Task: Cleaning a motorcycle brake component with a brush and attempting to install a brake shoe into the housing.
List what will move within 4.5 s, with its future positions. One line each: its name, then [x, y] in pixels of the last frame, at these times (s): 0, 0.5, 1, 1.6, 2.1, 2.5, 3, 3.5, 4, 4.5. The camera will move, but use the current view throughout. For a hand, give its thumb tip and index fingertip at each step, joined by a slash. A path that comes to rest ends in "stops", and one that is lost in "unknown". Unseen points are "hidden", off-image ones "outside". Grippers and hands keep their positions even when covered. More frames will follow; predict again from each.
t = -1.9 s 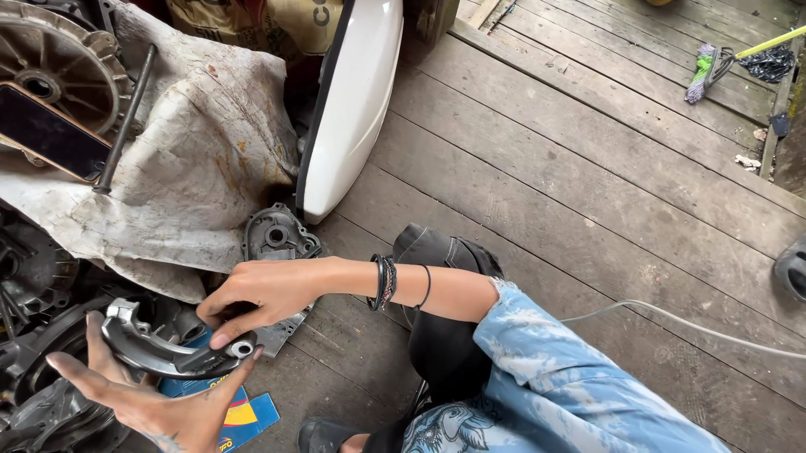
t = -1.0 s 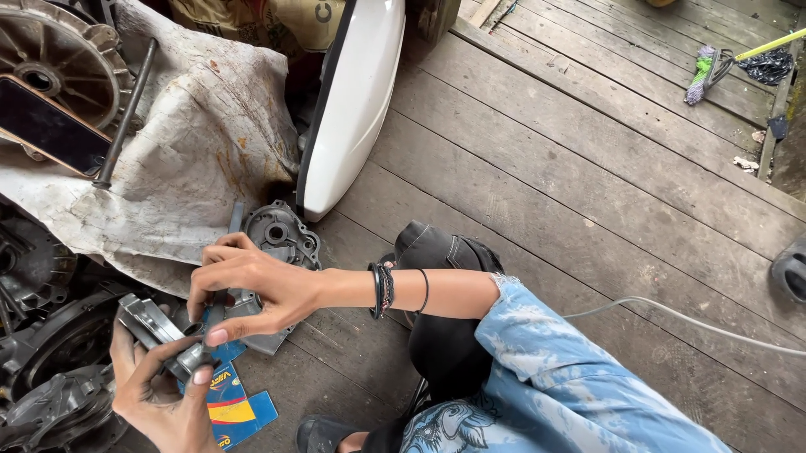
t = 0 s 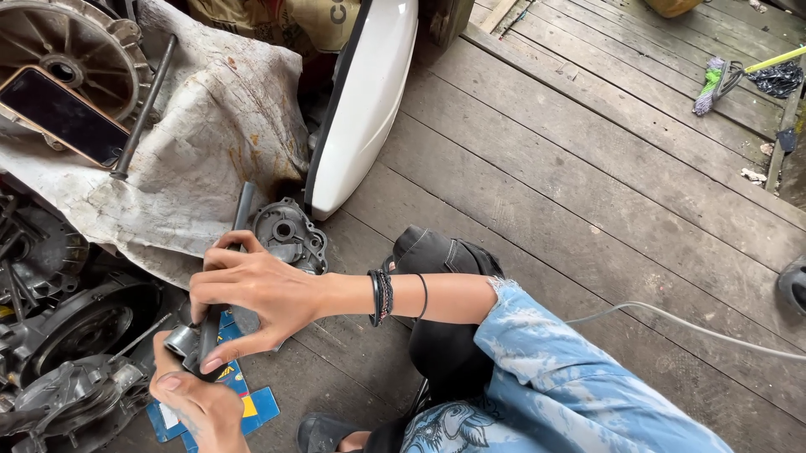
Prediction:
curved metal brake shoe: [186, 349] [191, 347] [174, 354] [247, 292] [201, 336] [196, 348] [189, 356] [192, 353] [179, 351] [175, 350]
black long-handled brush: [227, 267] [241, 258] [229, 271] [257, 249] [180, 298] [183, 303] [181, 308] [190, 289] [177, 314] [185, 312]
left hand: [170, 379]/[201, 349] [191, 370]/[188, 342] [189, 378]/[180, 344] [277, 288]/[237, 275] [222, 331]/[185, 325] [217, 347]/[178, 340] [212, 347]/[166, 346] [213, 344]/[156, 338] [203, 339]/[164, 350] [196, 341]/[154, 349]
right hand: [212, 366]/[203, 321] [210, 359]/[207, 313] [207, 371]/[206, 323] [231, 308]/[241, 260] [161, 356]/[172, 306] [168, 372]/[173, 321] [166, 382]/[173, 329] [162, 335]/[174, 297] [166, 377]/[166, 328] [176, 377]/[163, 320]

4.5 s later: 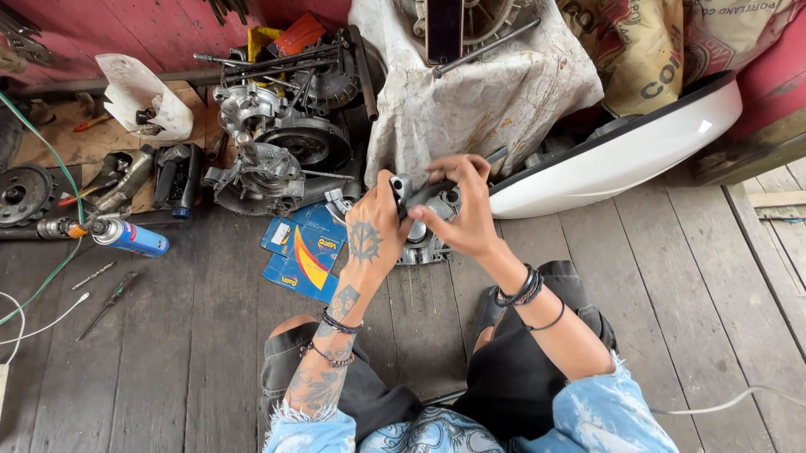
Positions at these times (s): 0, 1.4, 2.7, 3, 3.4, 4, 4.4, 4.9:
curved metal brake shoe: [399, 198] [398, 195] [419, 199] [398, 219] [394, 220] [391, 220] stops
black long-handled brush: [451, 180] [473, 165] [475, 178] [487, 168] [495, 167] [481, 176] [493, 175] [490, 179]
left hand: [411, 205]/[394, 185] [411, 205]/[400, 180] [431, 203]/[435, 177] [429, 194]/[443, 174] [427, 192]/[439, 172] [421, 192]/[431, 172] [417, 191]/[425, 170] [413, 193]/[421, 173]
right hand: [410, 211]/[431, 173] [440, 178]/[463, 150] [451, 200]/[456, 171] [451, 211]/[463, 170] [442, 219]/[468, 168] [416, 237]/[437, 188] [432, 224]/[463, 177] [429, 227]/[462, 179]

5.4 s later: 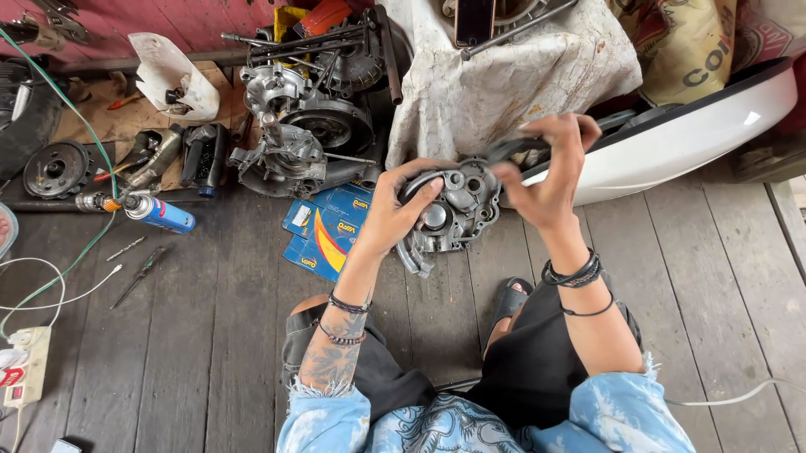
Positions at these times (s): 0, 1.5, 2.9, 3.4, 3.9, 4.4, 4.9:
curved metal brake shoe: [408, 201] [428, 189] [423, 182] [408, 175] [417, 179] [406, 173] [413, 180]
black long-handled brush: [548, 137] [475, 168] [468, 168] [462, 169] [470, 166] [457, 174] [466, 171]
left hand: [435, 176]/[444, 156] [456, 186]/[443, 170] [454, 181]/[443, 169] [434, 158]/[429, 155] [444, 169]/[435, 160] [433, 157]/[431, 155] [436, 159]/[435, 158]
right hand: [496, 175]/[518, 134] [479, 167]/[477, 164] [472, 163]/[473, 162] [461, 167]/[461, 164] [470, 163]/[468, 158] [459, 170]/[457, 166] [467, 166]/[467, 163]

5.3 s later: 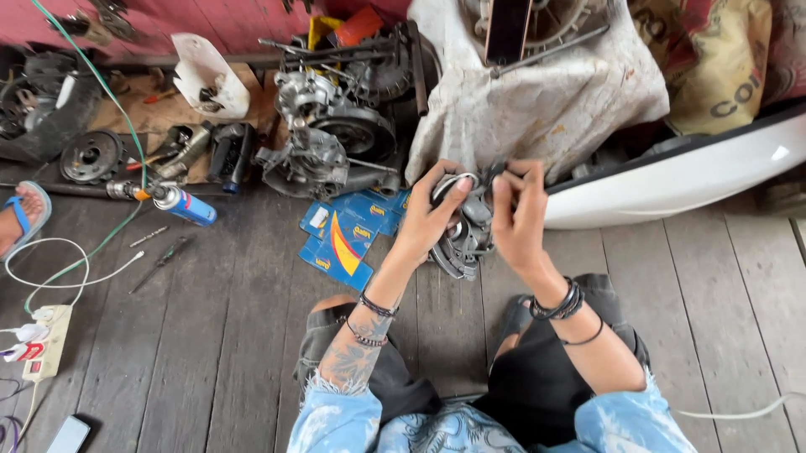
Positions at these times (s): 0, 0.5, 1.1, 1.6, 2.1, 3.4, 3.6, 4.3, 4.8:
curved metal brake shoe: [445, 208] [442, 189] [442, 186] [443, 196] [448, 190] [456, 194] [456, 194] [460, 198] [448, 221]
black long-handled brush: [504, 180] [495, 184] [505, 193] [508, 205] [507, 188] [510, 190] [516, 190] [521, 179] [505, 189]
left hand: [463, 172]/[466, 175] [463, 173]/[458, 169] [475, 193]/[458, 170] [474, 206]/[464, 180] [470, 201]/[463, 170] [473, 205]/[478, 170] [473, 205]/[479, 169] [477, 204]/[477, 165] [448, 169]/[462, 174]
right hand: [500, 180]/[499, 178] [498, 182]/[496, 182] [490, 189]/[490, 185] [492, 199]/[493, 205] [496, 181]/[493, 178] [492, 185]/[498, 186] [501, 180]/[507, 182] [506, 168]/[510, 170] [499, 184]/[503, 177]

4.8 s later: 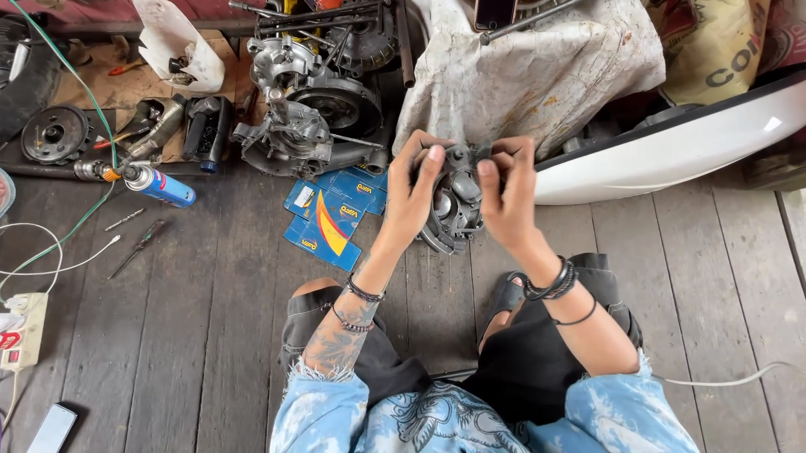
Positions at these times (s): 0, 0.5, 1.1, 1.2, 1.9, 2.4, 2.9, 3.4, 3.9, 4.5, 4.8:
curved metal brake shoe: [433, 201] [431, 210] [430, 206] [433, 208] [437, 214] [427, 196] [422, 195] [397, 189] [411, 198] [404, 192] [431, 200]
black long-handled brush: [492, 166] [492, 173] [471, 193] [477, 187] [476, 179] [474, 203] [459, 212] [459, 247] [462, 236] [458, 228] [468, 207]
left hand: [432, 145]/[448, 150] [429, 145]/[442, 168] [423, 140]/[436, 158] [429, 143]/[439, 159] [435, 145]/[445, 165] [418, 135]/[432, 161] [406, 136]/[422, 152] [381, 134]/[402, 138] [400, 150]/[419, 144] [390, 142]/[407, 133] [413, 144]/[431, 145]
right hand: [486, 161]/[491, 153] [460, 163]/[473, 152] [456, 178]/[464, 171] [455, 180]/[465, 173] [461, 172]/[469, 171] [452, 182]/[456, 168] [436, 186]/[437, 178] [422, 220]/[419, 213] [422, 208]/[436, 204] [426, 203]/[424, 192] [450, 174]/[449, 165]

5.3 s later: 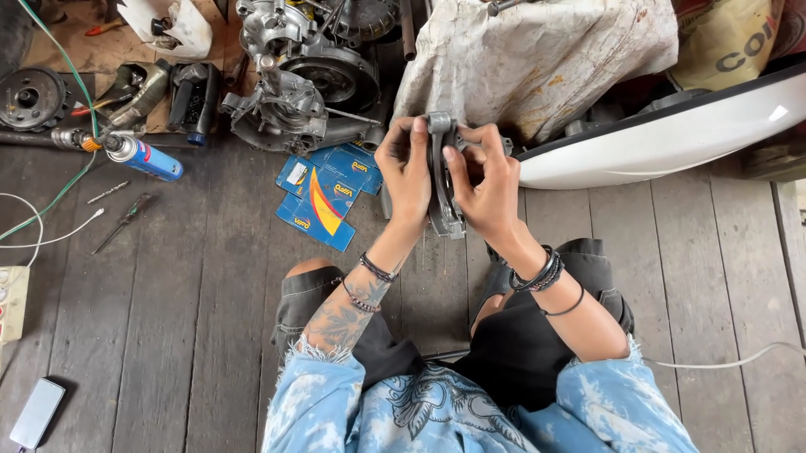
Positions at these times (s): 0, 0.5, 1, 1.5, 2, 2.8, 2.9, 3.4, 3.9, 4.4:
curved metal brake shoe: [440, 176] [440, 173] [406, 153] [476, 162] [469, 153] [455, 134] [456, 136] [443, 133] stops
black long-handled brush: [472, 176] [484, 162] [467, 165] [563, 131] [587, 134] [491, 151] [497, 152] [485, 154] [551, 125] [575, 112]
left hand: [417, 115]/[432, 132] [421, 113]/[435, 132] [364, 102]/[372, 99] [404, 116]/[474, 100] [394, 118]/[490, 120] [417, 168]/[469, 103] [411, 166]/[466, 105] [385, 168]/[452, 100] [428, 183]/[450, 99] [432, 177]/[456, 97]
right hand: [448, 146]/[452, 139] [472, 129]/[480, 116] [437, 163]/[464, 111] [521, 130]/[579, 89] [599, 132]/[563, 104] [465, 158]/[475, 155] [460, 159]/[470, 159] [448, 161]/[459, 166] [492, 123]/[502, 135] [518, 108]/[531, 115]

